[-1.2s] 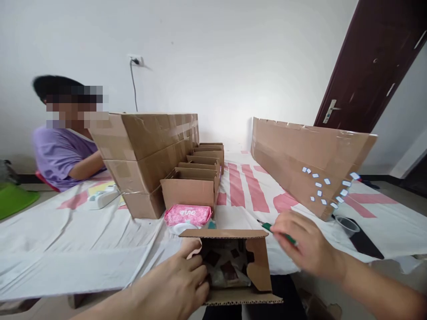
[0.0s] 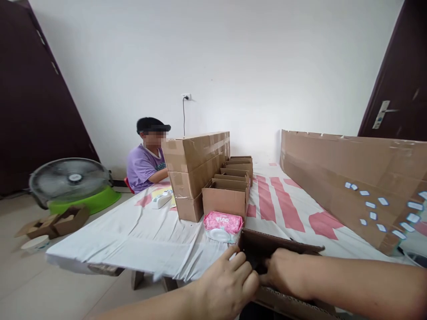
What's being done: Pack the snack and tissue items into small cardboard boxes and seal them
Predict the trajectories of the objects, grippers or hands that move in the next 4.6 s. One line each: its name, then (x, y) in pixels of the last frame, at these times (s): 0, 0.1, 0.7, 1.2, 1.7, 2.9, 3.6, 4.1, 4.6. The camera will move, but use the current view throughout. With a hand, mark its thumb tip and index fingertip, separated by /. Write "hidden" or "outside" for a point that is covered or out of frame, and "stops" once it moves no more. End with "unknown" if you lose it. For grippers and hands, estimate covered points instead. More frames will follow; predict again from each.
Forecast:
small cardboard box: (280, 276) (280, 274) (275, 266) (267, 263) (247, 254) (225, 245) (223, 247) hidden hidden
white and yellow plastic pouch: hidden hidden hidden (247, 244) (241, 223) (225, 168) (302, 232) (291, 249) (283, 254)
left hand: (259, 293)/(250, 287) (257, 287)/(249, 285) (249, 278)/(246, 275) (239, 268)/(241, 270) (220, 253)/(221, 254) (221, 166)/(220, 166) (230, 281)/(245, 280) unknown
right hand: (288, 297)/(266, 296) (286, 288)/(265, 285) (273, 266)/(260, 267) (258, 256)/(254, 260) (259, 228)/(234, 213) (247, 175)/(254, 161) (308, 245)/(301, 231) (299, 262)/(291, 248) (292, 268)/(285, 257)

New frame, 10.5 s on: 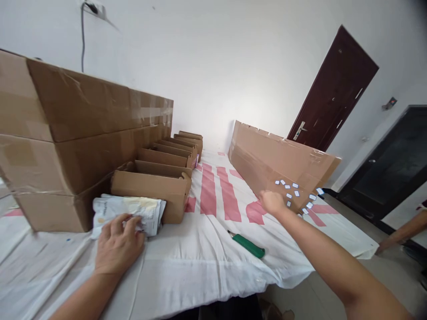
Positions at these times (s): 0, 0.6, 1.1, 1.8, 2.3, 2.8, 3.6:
left hand: (137, 229)/(137, 219) (137, 228)/(138, 219) (140, 227)/(139, 218) (140, 227)/(139, 218) (137, 228)/(138, 218) (140, 231)/(141, 216) (142, 228)/(148, 211)
right hand: (261, 199)/(261, 198) (249, 211)/(251, 209) (260, 213)/(262, 211) (276, 175)/(275, 176) (242, 192)/(240, 192) (169, 254)/(165, 256) (169, 255)/(165, 258)

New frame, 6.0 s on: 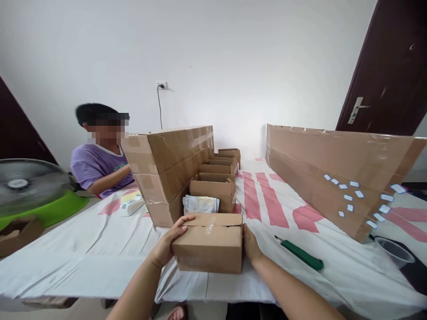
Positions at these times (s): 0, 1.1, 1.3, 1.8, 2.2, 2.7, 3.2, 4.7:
green utility knife: (300, 254) (209, 224) (206, 229) (261, 235) (288, 240) (283, 264) (283, 264) hidden
small taped cardboard box: (209, 242) (219, 263) (218, 265) (219, 261) (219, 261) (219, 261) (216, 263) (210, 270)
left hand: (187, 225)/(193, 218) (195, 239)/(204, 222) (194, 239)/(203, 222) (194, 239)/(203, 223) (194, 239)/(203, 221) (194, 239)/(204, 220) (195, 239)/(204, 221) (198, 238)/(201, 225)
right hand: (243, 224)/(234, 229) (221, 221)/(216, 221) (215, 226)/(210, 227) (270, 232)/(264, 235) (294, 246)/(288, 234) (244, 222)/(234, 220) (229, 227)/(221, 230) (227, 238)/(226, 244)

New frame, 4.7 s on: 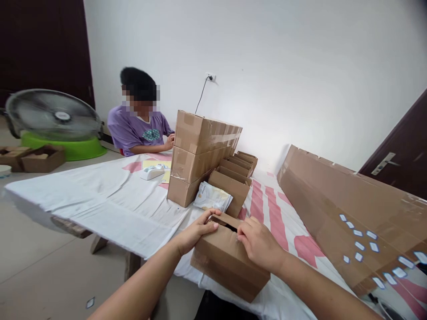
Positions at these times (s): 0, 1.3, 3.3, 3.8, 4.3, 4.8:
small taped cardboard box: (230, 256) (228, 248) (216, 223) (216, 215) (218, 211) (218, 211)
red snack packet: hidden hidden (265, 183) (264, 185) (241, 171) (247, 186)
left hand: (218, 224)/(219, 213) (220, 218)/(216, 207) (200, 238)/(196, 201) (224, 183)/(220, 161) (242, 172)/(236, 167) (248, 190)/(240, 181)
right hand: (241, 235)/(240, 240) (308, 308)/(307, 305) (275, 196)/(275, 182) (270, 195)/(269, 181) (266, 181)/(270, 174) (251, 201)/(253, 188)

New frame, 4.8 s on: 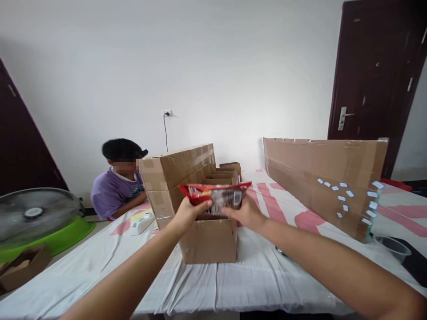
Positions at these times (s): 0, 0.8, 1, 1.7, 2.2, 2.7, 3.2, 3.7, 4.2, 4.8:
red snack packet: (216, 198) (209, 263) (207, 263) (207, 263) (208, 263) (209, 262) (210, 262) (207, 262) (208, 262) (209, 257)
left hand: (214, 202)/(211, 195) (203, 265)/(199, 260) (204, 265)/(199, 261) (204, 263)/(198, 260) (204, 263)/(199, 261) (205, 264)/(199, 261) (204, 264)/(198, 262) (202, 263)/(196, 261) (202, 261)/(195, 258) (213, 271)/(211, 250)
right hand: (222, 209)/(224, 197) (219, 286)/(222, 255) (220, 286)/(221, 256) (220, 287)/(222, 253) (220, 280)/(225, 252) (222, 272)/(226, 254) (225, 268)/(227, 255) (226, 274)/(229, 256) (225, 269)/(227, 255) (228, 263)/(230, 259)

